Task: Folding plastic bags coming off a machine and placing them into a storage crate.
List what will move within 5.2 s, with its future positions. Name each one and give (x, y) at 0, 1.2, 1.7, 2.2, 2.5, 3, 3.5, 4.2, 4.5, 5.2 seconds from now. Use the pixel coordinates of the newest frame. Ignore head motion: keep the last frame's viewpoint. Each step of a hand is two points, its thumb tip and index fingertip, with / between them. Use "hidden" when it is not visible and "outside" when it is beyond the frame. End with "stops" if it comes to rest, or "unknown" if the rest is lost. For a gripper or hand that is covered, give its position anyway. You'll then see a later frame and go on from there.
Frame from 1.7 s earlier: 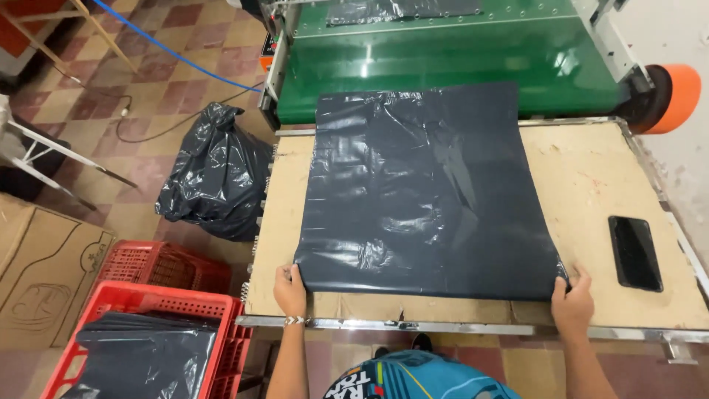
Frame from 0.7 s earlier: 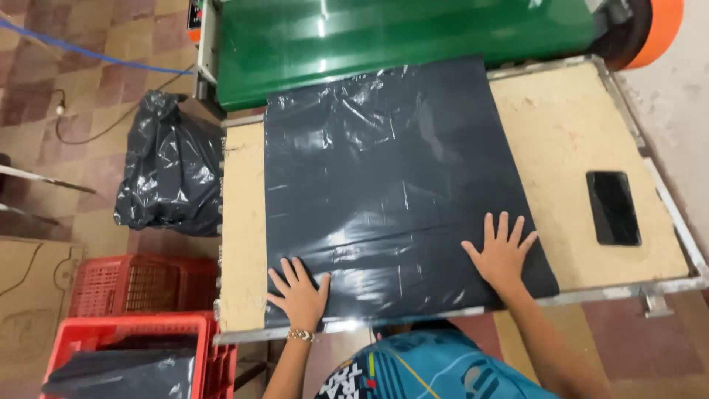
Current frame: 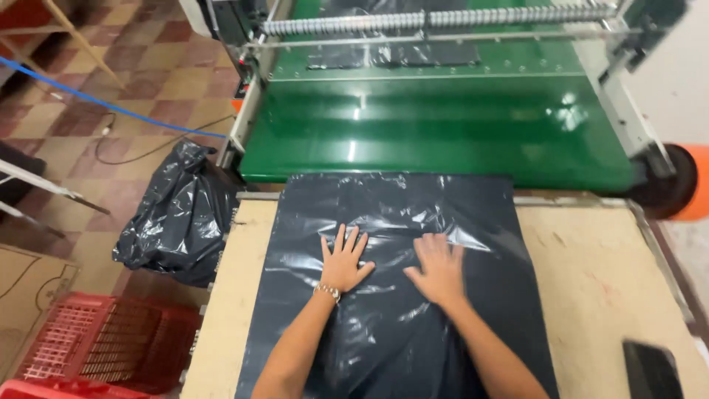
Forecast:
black plastic bag bundle: (393, 294) (405, 324) (400, 336) (395, 333) (407, 337) (403, 313) (397, 355) (394, 360) (392, 353) (393, 348)
left hand: (376, 265)/(368, 238) (333, 259)/(326, 247) (257, 274)/(261, 264) (366, 270)/(361, 239) (302, 256)/(298, 236) (256, 235)/(253, 236) (240, 378)/(237, 377) outside/(351, 365) (312, 382)/(294, 343) (365, 340)/(348, 290)
right hand: (407, 270)/(418, 239) (524, 257)/(521, 255) (523, 298)/(519, 294) (415, 275)/(420, 245) (499, 259)/(498, 240) (557, 242)/(554, 241) outside (359, 395)/(369, 357) (429, 388)/(450, 349) (421, 331)/(447, 297)

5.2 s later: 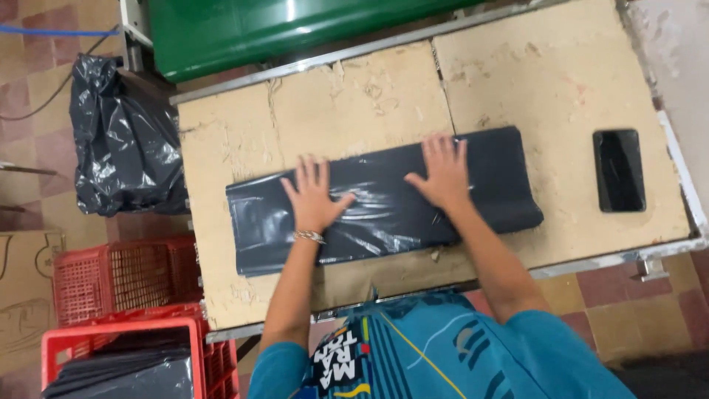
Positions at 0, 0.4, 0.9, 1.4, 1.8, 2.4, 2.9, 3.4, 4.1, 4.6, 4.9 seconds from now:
black plastic bag bundle: (382, 199) (380, 208) (386, 230) (446, 217) (446, 215) (446, 220) (458, 210) (448, 220) (389, 295) (138, 398) outside
left hand: (354, 200)/(325, 159) (295, 258)/(267, 229) (347, 302)/(341, 293) (365, 203)/(371, 209) (366, 212)/(362, 217) (372, 213)/(365, 212) (398, 188)/(382, 184) (452, 165)/(440, 162) (350, 308)/(331, 282) outside outside
right hand: (406, 177)/(425, 137) (454, 196)/(478, 167) (348, 303)/(339, 269) (448, 261)/(421, 260) (436, 259)/(430, 259) (421, 290)/(435, 292) (400, 317)/(382, 278) (492, 204)/(523, 168) (416, 193)/(427, 197) (229, 310)/(214, 287) (128, 377)/(129, 368)

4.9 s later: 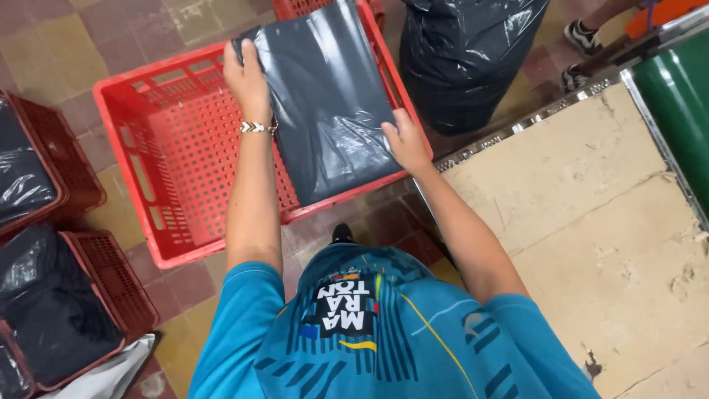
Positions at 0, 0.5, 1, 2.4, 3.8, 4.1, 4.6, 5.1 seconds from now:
black plastic bag bundle: (327, 102) (325, 122) (322, 134) (301, 100) stops
black plastic bag bundle: outside outside outside outside outside outside outside (656, 257)
left hand: (245, 44)/(251, 54) (267, 58)/(257, 55) (341, 49)/(308, 45) (381, 79)/(352, 60) (686, 257)/(681, 251) outside outside (546, 281)/(544, 272)
right hand: (386, 125)/(389, 120) (368, 134)/(380, 116) (316, 183)/(329, 122) (501, 252)/(506, 242) (629, 390)/(646, 391) (625, 387)/(644, 390) outside/(658, 397) outside

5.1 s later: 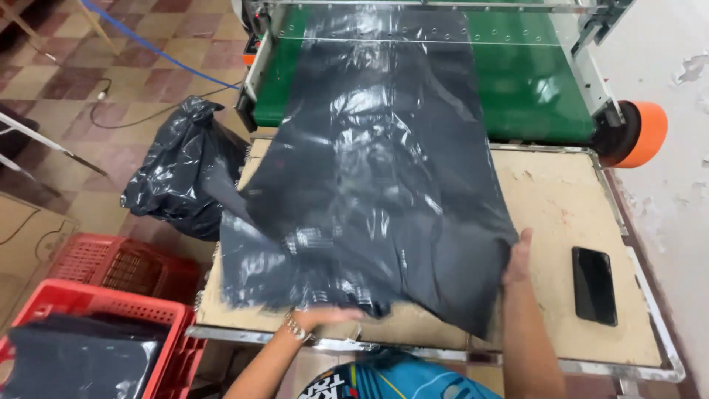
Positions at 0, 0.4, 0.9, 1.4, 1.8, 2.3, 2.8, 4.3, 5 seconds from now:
black plastic bag bundle: (371, 177) (369, 216) (367, 257) (366, 364) (374, 231) (386, 202) (387, 225) (393, 226) (402, 205)
left hand: (330, 267)/(324, 264) (219, 290)/(232, 300) (232, 302)/(235, 308) (177, 350)/(163, 361) (223, 177)/(230, 173) (258, 276)/(250, 286) (249, 316)/(241, 323) (376, 216)/(367, 191) (381, 209)/(366, 188)
right hand: (522, 224)/(496, 222) (492, 263)/(498, 258) (503, 309)/(518, 287) unknown

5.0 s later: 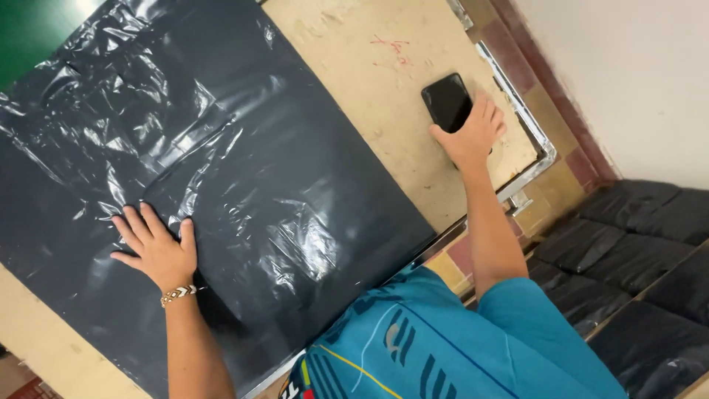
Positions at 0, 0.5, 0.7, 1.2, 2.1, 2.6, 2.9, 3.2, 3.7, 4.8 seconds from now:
black plastic bag bundle: (205, 188) (205, 188) (205, 188) (182, 188) (219, 241) (241, 238) (243, 246) (263, 239) (227, 296) (258, 296)
left hand: (186, 217)/(142, 203) (187, 218)/(143, 204) (187, 217)/(142, 204) (192, 216)/(143, 199) outside/(77, 204) (52, 238)/(11, 248) (111, 222)/(79, 207) (65, 256)/(44, 252) outside (275, 337)/(233, 316)
right hand: (433, 125)/(476, 91) (427, 126)/(475, 78) (330, 166)/(352, 122) (222, 106)/(220, 59) (284, 69)/(281, 62) (274, 102)/(251, 101) (240, 143)/(210, 105) (280, 77)/(263, 65) (341, 116)/(343, 116) (264, 347)/(240, 309)

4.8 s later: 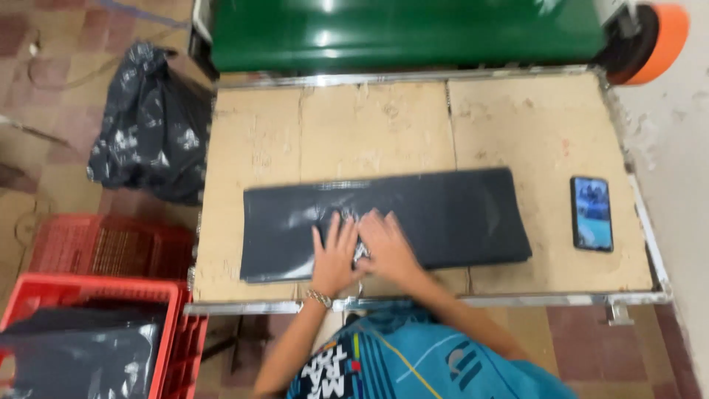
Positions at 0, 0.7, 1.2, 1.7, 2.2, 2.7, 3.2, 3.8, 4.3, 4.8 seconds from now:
black plastic bag bundle: (382, 224) (384, 224) (384, 222) (382, 224) (378, 254) (429, 239) (447, 240) (452, 235) (454, 232) (447, 221)
left hand: (367, 265)/(352, 229) (385, 207)/(384, 178) (327, 203)/(296, 175) (306, 263)/(301, 242) (336, 315)/(325, 302) (372, 211)/(386, 217) (378, 233)/(374, 242) (420, 263)/(413, 226) (435, 201)/(426, 175) (453, 184)/(449, 176)
right hand: (361, 261)/(365, 224) (366, 204)/(376, 173) (432, 196)/(456, 166) (360, 263)/(363, 221) (338, 312)/(333, 285) (454, 285)/(443, 287) (455, 290)/(456, 295) (401, 304)/(421, 264) (454, 249)/(471, 225) (486, 197)/(503, 194)

